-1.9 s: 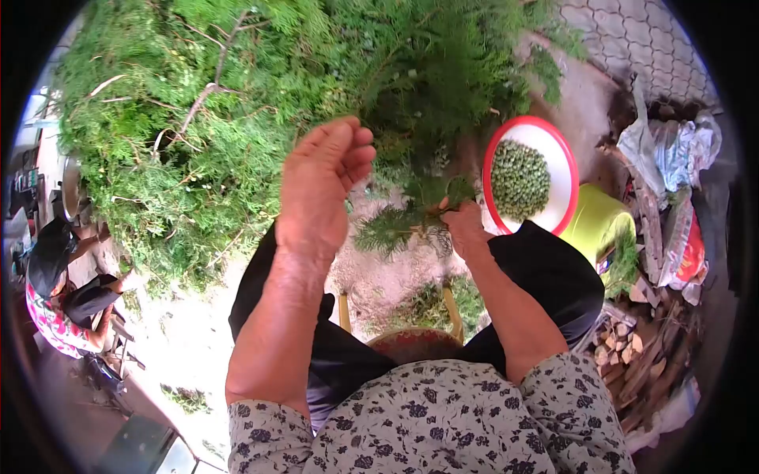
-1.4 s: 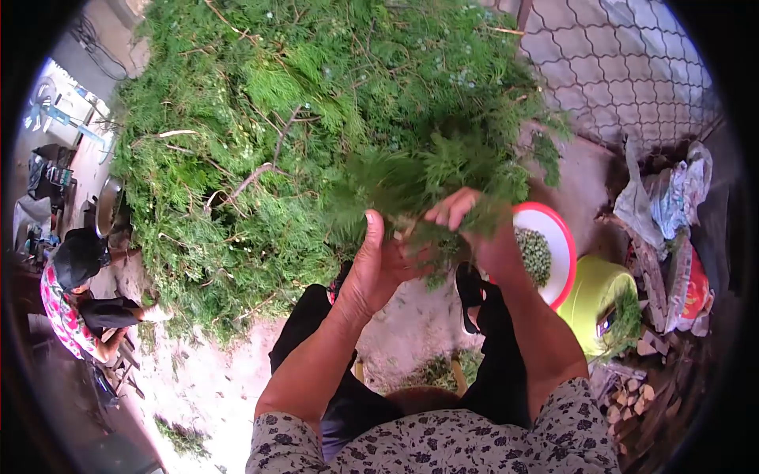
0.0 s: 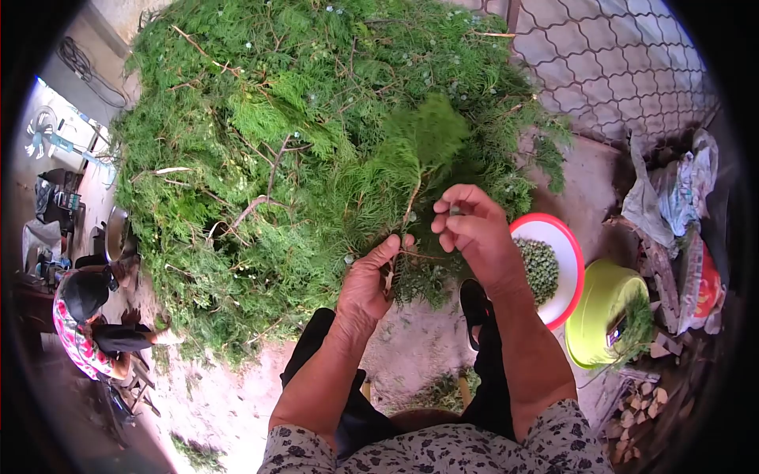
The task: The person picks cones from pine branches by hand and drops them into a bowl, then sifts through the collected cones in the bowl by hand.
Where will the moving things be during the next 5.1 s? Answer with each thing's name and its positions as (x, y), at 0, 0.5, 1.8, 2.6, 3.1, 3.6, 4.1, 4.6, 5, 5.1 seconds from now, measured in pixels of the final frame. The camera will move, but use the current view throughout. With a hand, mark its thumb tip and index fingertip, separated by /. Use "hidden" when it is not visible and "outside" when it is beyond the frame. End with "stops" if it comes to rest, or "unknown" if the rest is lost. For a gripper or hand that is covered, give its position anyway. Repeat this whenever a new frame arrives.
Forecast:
green conifer branch: (397, 196) (410, 196) (381, 202) (382, 175) (374, 198) (389, 187) (351, 157) (373, 158) (364, 147) (353, 154)
small green cones: (455, 211) hidden hidden (452, 242) hidden hidden hidden hidden hidden hidden
left hand: (393, 237)/(404, 237) (401, 237)/(408, 233) (395, 257)/(396, 237) (353, 210)/(382, 193) (390, 220)/(394, 216) (392, 221)/(394, 219) (346, 210)/(375, 205) (361, 214)/(390, 204) (354, 212)/(375, 215) (353, 213)/(373, 218)
right hand: (451, 202)/(443, 197) (426, 219)/(427, 215) (384, 261)/(386, 249) (447, 216)/(435, 217) (435, 217)/(429, 213) (423, 218)/(423, 205) (411, 226)/(405, 223) (397, 253)/(391, 236) (449, 217)/(447, 203) (486, 206)/(481, 199)

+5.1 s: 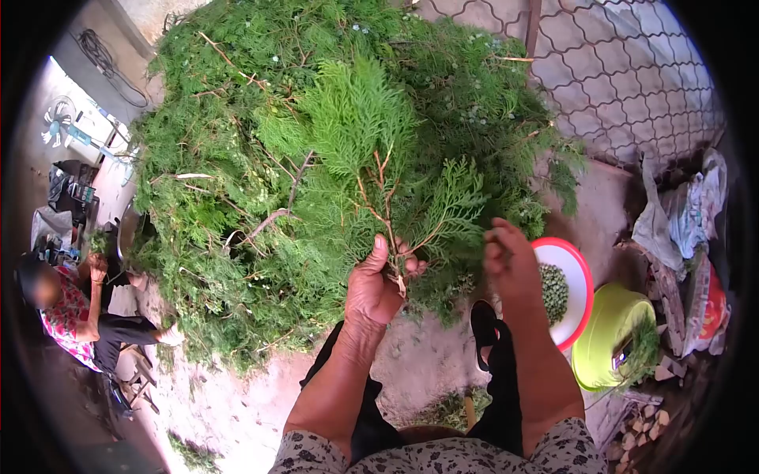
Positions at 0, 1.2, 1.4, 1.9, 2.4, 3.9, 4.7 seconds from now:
green conifer branch: (379, 178) (461, 224) (466, 235) (364, 258) outside hidden hidden
green conifer branch: hidden hidden hidden hidden hidden (441, 223) (429, 251)
left hand: (377, 235)/(396, 240) (460, 282)/(455, 284) (457, 282)/(458, 285) (383, 307)/(389, 313) outside (308, 252)/(314, 245) (335, 233)/(338, 227)
right hand: (502, 232)/(498, 225) (530, 208)/(517, 195) (552, 208)/(541, 198) (548, 214)/(535, 207) (512, 235)/(502, 227) (400, 237)/(397, 243) (412, 289)/(411, 283)

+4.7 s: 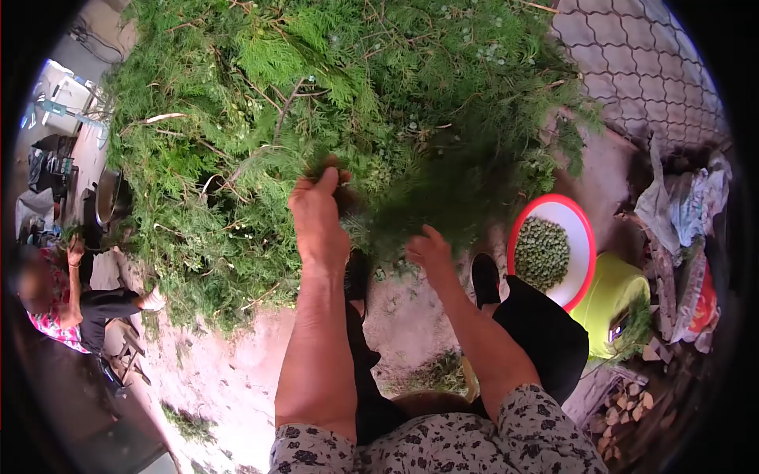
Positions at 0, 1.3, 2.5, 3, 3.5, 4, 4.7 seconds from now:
green conifer branch: (436, 196) (481, 169) (487, 167) (460, 134) (514, 165) (512, 165) (415, 115)
left hand: (334, 168)/(337, 161) (241, 186)/(241, 179) (442, 246)/(431, 228) (433, 221)/(421, 229) (459, 264)/(440, 236) (464, 254)/(437, 237) (401, 198)/(366, 193)
right hand: (416, 238)/(415, 232) (545, 159)/(519, 157) (491, 197)/(471, 200) (461, 187)/(456, 162) (490, 173)/(458, 149) (478, 180)/(463, 158) (529, 147)/(526, 136)

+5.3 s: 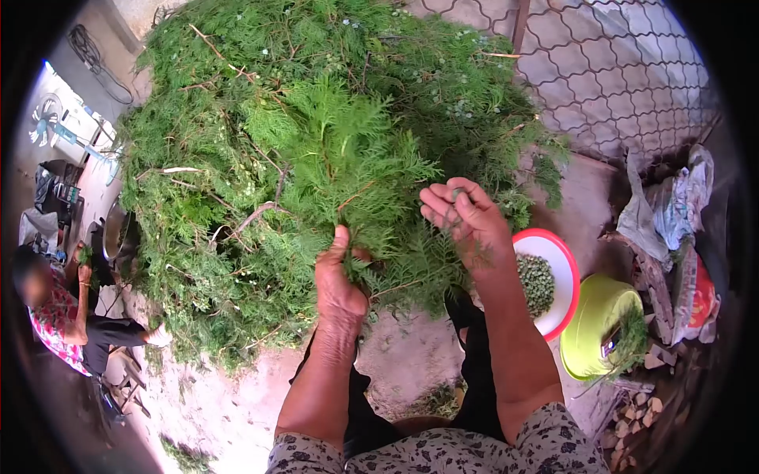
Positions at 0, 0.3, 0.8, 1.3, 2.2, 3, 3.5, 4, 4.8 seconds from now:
green conifer branch: (356, 184) (356, 206) (386, 210) (382, 192) (385, 179) (418, 170) (332, 211) (327, 233) (324, 224)
small green cones: (457, 196) (423, 212) (465, 183) (466, 196) (468, 215) hidden hidden hidden hidden
left hand: (340, 227)/(350, 237) (371, 228)/(372, 242) (393, 238)/(398, 245) (350, 229)/(359, 246) (354, 236)/(373, 241) (402, 261)/(394, 250) (359, 220)/(382, 224) (358, 248)/(348, 240) (359, 251)/(364, 260)
right hand: (466, 192)/(453, 182) (430, 210)/(414, 198) (469, 185)/(457, 169) (395, 238)/(391, 230) (471, 197)/(468, 187) (390, 244)/(377, 235) (471, 193)/(459, 193) (462, 215)/(456, 211) (388, 240)/(402, 222)

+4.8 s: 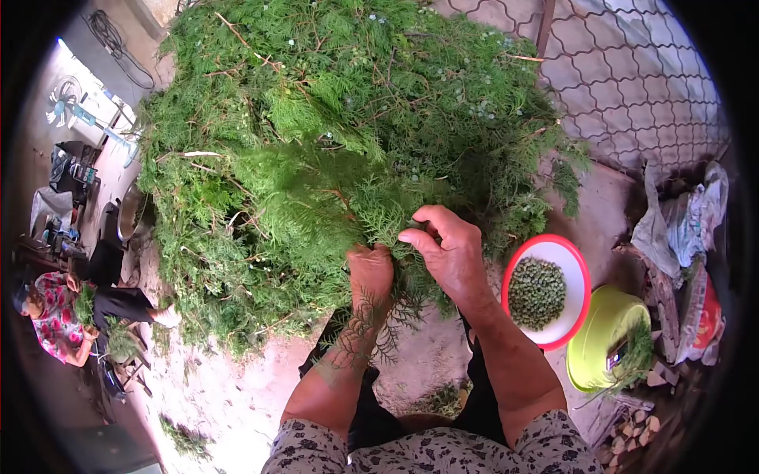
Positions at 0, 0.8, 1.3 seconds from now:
right hand: (407, 233)/(421, 216) (455, 208)/(440, 210) (498, 181)/(486, 181)

